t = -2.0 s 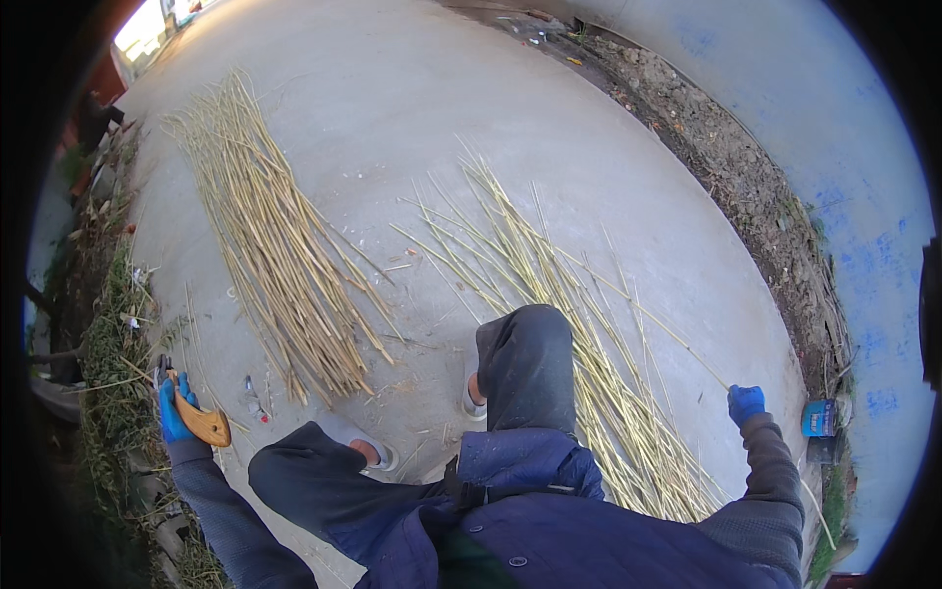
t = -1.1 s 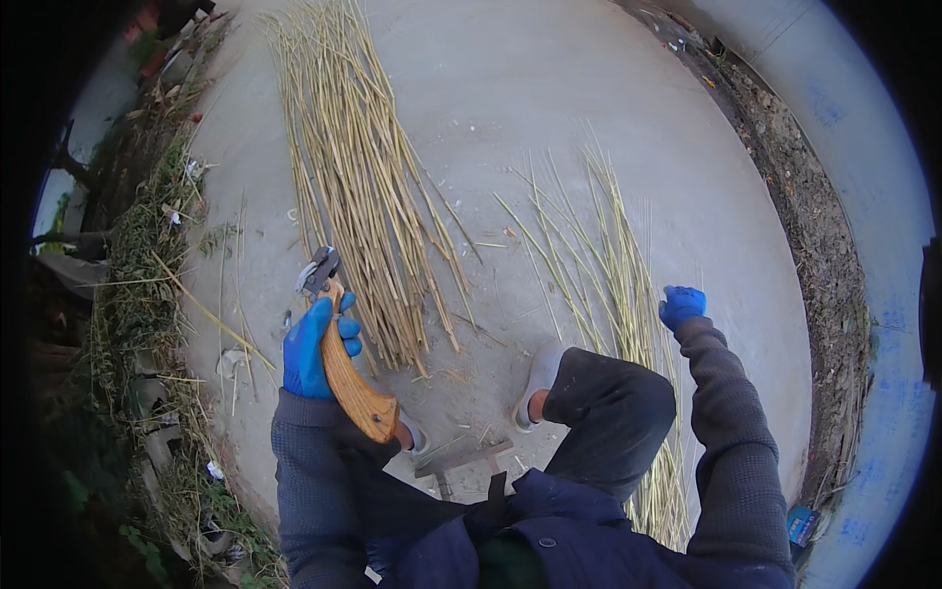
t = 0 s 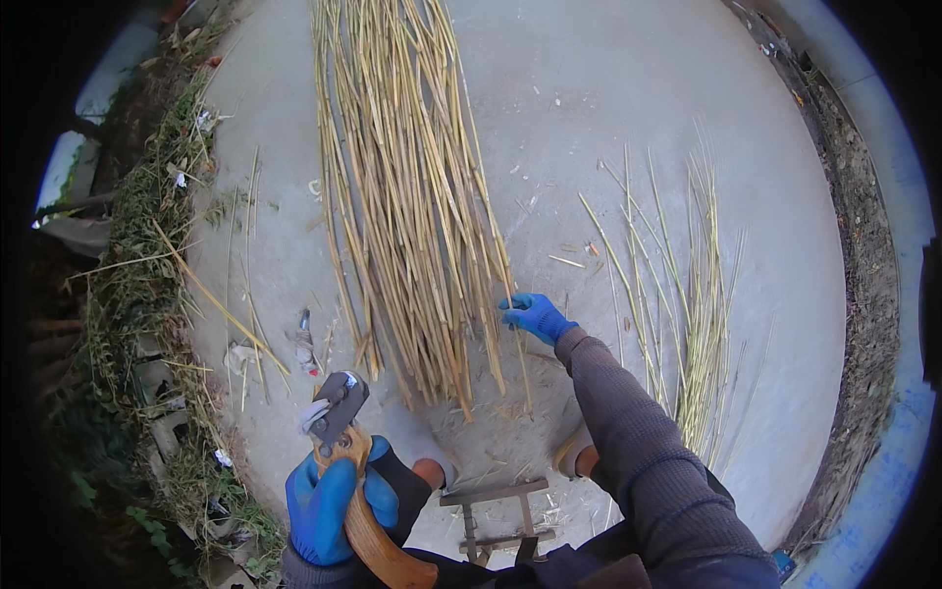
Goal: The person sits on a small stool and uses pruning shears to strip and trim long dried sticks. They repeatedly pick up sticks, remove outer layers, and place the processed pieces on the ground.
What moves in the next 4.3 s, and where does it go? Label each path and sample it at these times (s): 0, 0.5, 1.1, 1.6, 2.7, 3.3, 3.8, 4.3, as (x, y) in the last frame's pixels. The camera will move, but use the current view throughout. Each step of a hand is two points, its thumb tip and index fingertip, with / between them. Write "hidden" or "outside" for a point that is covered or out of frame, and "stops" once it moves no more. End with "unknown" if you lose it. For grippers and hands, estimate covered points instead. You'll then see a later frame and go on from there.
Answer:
wooden-handled pruning shears: (353, 493) (365, 487) outside outside outside (330, 500) (476, 541) (378, 490)
long dried stick: (483, 177) (540, 250) (697, 363) (723, 412) outside outside outside outside
left hand: (341, 463)/(365, 446) (340, 445)/(364, 421) outside outside outside (287, 492)/(296, 427) (467, 531)/(472, 488) (359, 470)/(373, 428)
right hand: (505, 312)/(503, 309) (575, 384)/(564, 379) (674, 552)/(646, 508) outside/(650, 578) outside/(599, 577) outside outside/(568, 585) outside

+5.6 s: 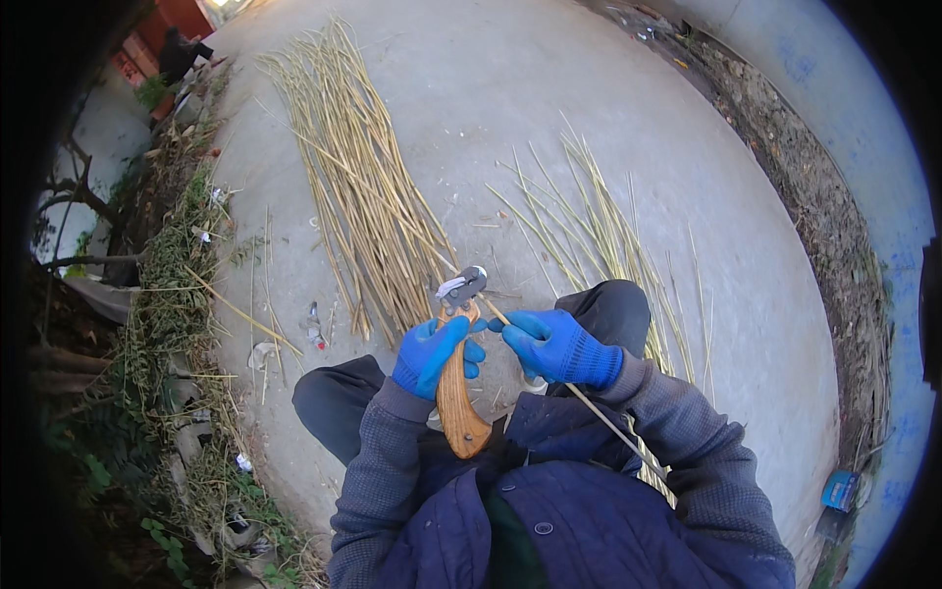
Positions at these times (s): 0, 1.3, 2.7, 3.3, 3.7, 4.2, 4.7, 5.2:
wooden-handled pruning shears: (453, 365) (400, 318) (249, 331) (327, 295) (338, 301) (341, 294) (344, 308) (381, 341)
long dried stick: (474, 292) (399, 269) (722, 377) hidden hidden hidden hidden hidden
long dried stick: hidden hidden hidden hidden (372, 157) (373, 157) (327, 118) (311, 95)
left hand: (461, 319)/(472, 321) (381, 275)/(392, 272) (228, 307)/(234, 298) (309, 260)/(322, 253) (330, 272)/(346, 279) (335, 272)/(349, 291) (331, 270)/(345, 273) (383, 301)/(391, 300)
right hand: (510, 330)/(498, 332) (507, 333)/(497, 321) (766, 460)/(766, 459) (710, 330)/(711, 317) (464, 257)/(469, 251) (444, 266)/(450, 264) (486, 221)/(481, 229) (530, 295)/(516, 294)

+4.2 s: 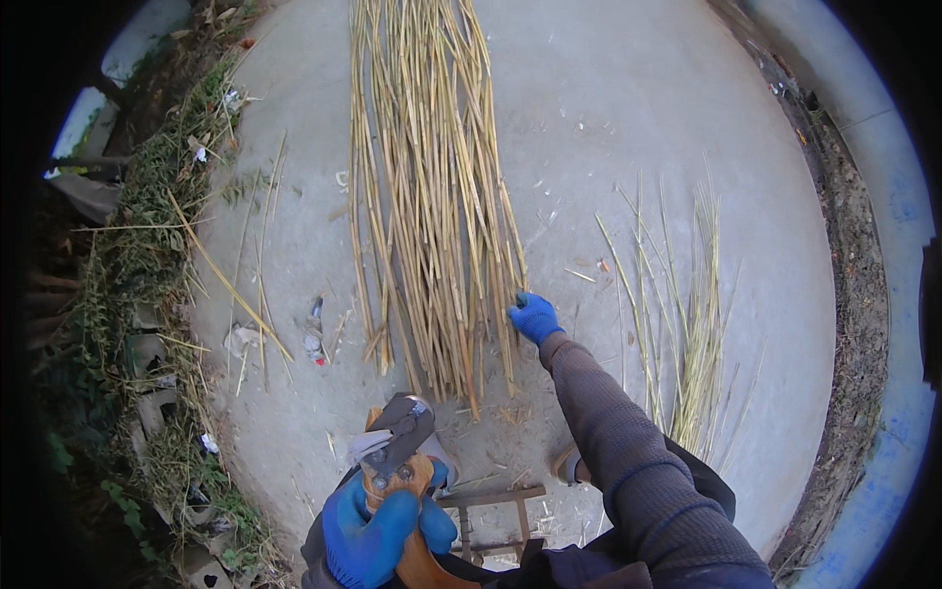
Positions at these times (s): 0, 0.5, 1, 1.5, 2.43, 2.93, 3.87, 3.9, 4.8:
wooden-handled pruning shears: (403, 508) (395, 490) (452, 550) outside outside outside (471, 568) (446, 550) (295, 422)
left hand: (397, 488)/(404, 461) (379, 443)/(398, 423) (478, 532)/(481, 506) outside outside outside (479, 565)/(484, 519) (443, 546)/(456, 493) (257, 396)/(269, 361)
right hand: (510, 308)/(515, 303) (646, 383)/(625, 376) (671, 572)/(653, 552) outside/(623, 578) outside outside outside outside outside

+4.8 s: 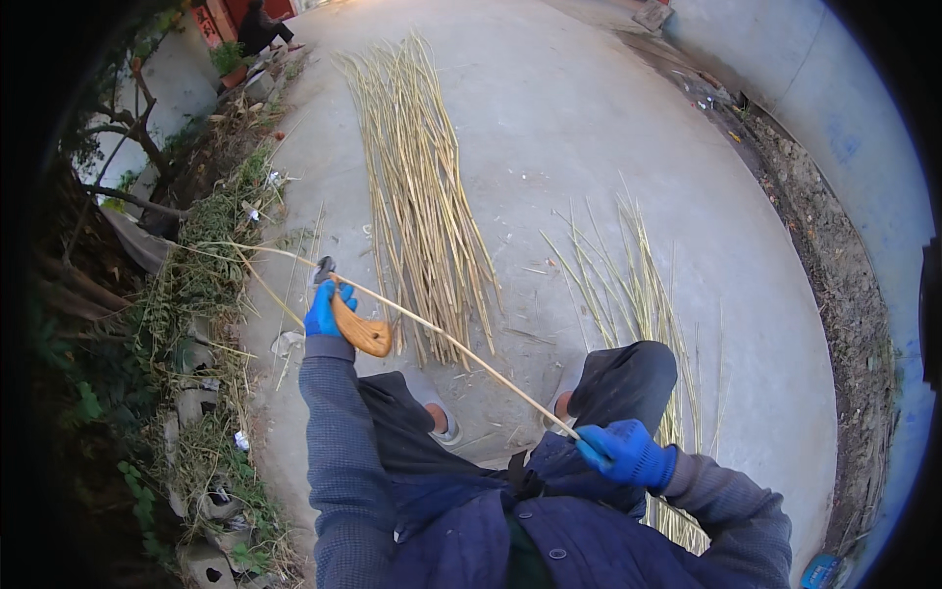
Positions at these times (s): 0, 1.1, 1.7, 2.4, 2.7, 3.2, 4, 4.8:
wooden-handled pruning shears: (343, 311) (287, 333) (223, 350) (354, 310) (391, 302) (401, 304) (396, 286) (394, 304)
long dried stick: (427, 324) (449, 352) (721, 330) hidden hidden hidden hidden hidden
long dried stick: hidden hidden hidden hidden hidden (450, 174) (445, 164) (431, 147)
left hand: (329, 279)/(334, 277) (270, 302)/(278, 300) (206, 321)/(214, 313) (346, 270)/(358, 264) (384, 263)/(395, 263) (401, 279)/(409, 288) (398, 277)/(405, 285) (390, 269)/(399, 273)
right hand: (585, 454)/(585, 443) (689, 444)/(690, 438) (761, 442)/(764, 443) outside (743, 401)/(747, 401) (494, 317)/(505, 314) (498, 278)/(498, 275) (550, 229)/(538, 249)

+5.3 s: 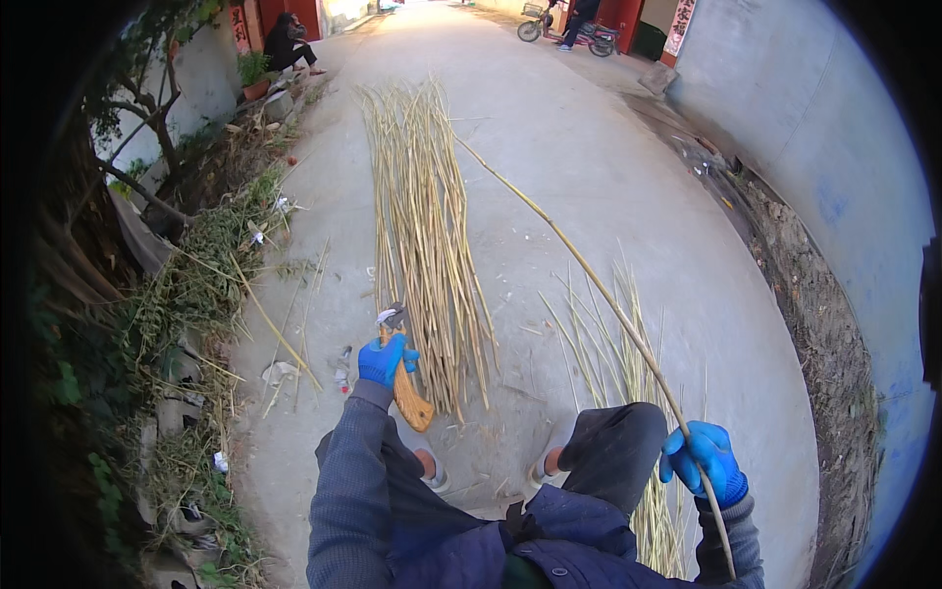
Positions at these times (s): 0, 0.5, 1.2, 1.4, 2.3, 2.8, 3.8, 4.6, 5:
wooden-handled pruning shears: (400, 371) (462, 457) (496, 521) (491, 516) (504, 529) (500, 533) (480, 488) (503, 424) (428, 329)
long dried stick: (615, 306) (650, 321) (614, 275) (622, 284) (657, 344) (679, 329) (587, 300) (626, 324) (674, 364)
left hand: (399, 335)/(403, 340) (485, 427)/(487, 425) (525, 522)/(519, 519) (518, 523)/(507, 514) (518, 541)/(505, 525) (515, 549)/(506, 531) (506, 498)/(492, 484) (512, 386)/(517, 387) (433, 289)/(438, 288)
right hand: (695, 432)/(668, 449) (637, 352)/(612, 360) (614, 281)/(586, 281) (618, 305)/(584, 303) (651, 359)/(613, 363) (687, 340)/(658, 344) (595, 306)/(551, 331) (543, 429)/(545, 414) (627, 525)/(627, 510)

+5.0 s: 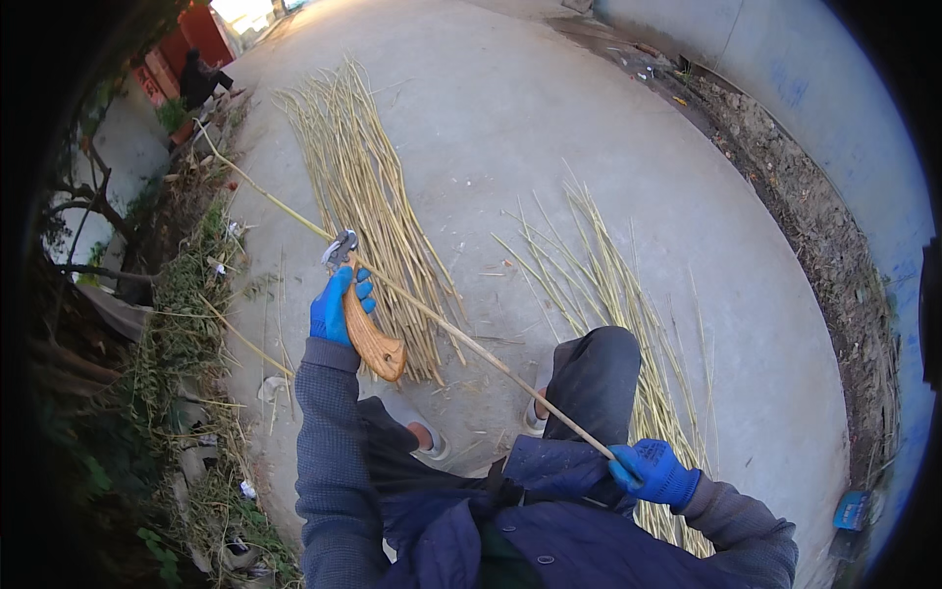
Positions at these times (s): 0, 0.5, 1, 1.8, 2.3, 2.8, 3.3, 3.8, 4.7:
wooden-handled pruning shears: (355, 309) (449, 361) (349, 310) (332, 317) (397, 343) (424, 354) (237, 339) (298, 350) (337, 344)
long dried stick: (427, 312) (448, 301) (431, 330) (416, 337) (437, 331) (448, 327) (502, 372) (652, 334) hidden
left hand: (345, 270)/(356, 266) (447, 320)/(455, 322) (341, 276)/(351, 274) (319, 285)/(326, 285) (386, 307)/(395, 304) (414, 314)/(423, 312) (219, 319)/(224, 316) (284, 319)/(292, 314) (326, 309)/(338, 309)
right hand: (611, 469)/(609, 452) (532, 394)/(532, 391) (641, 478)/(634, 460) (628, 493)/(619, 481) (544, 426)/(540, 416) (557, 430)/(548, 411) (715, 469)/(715, 461) (724, 425)/(726, 423) (601, 321)/(556, 300)

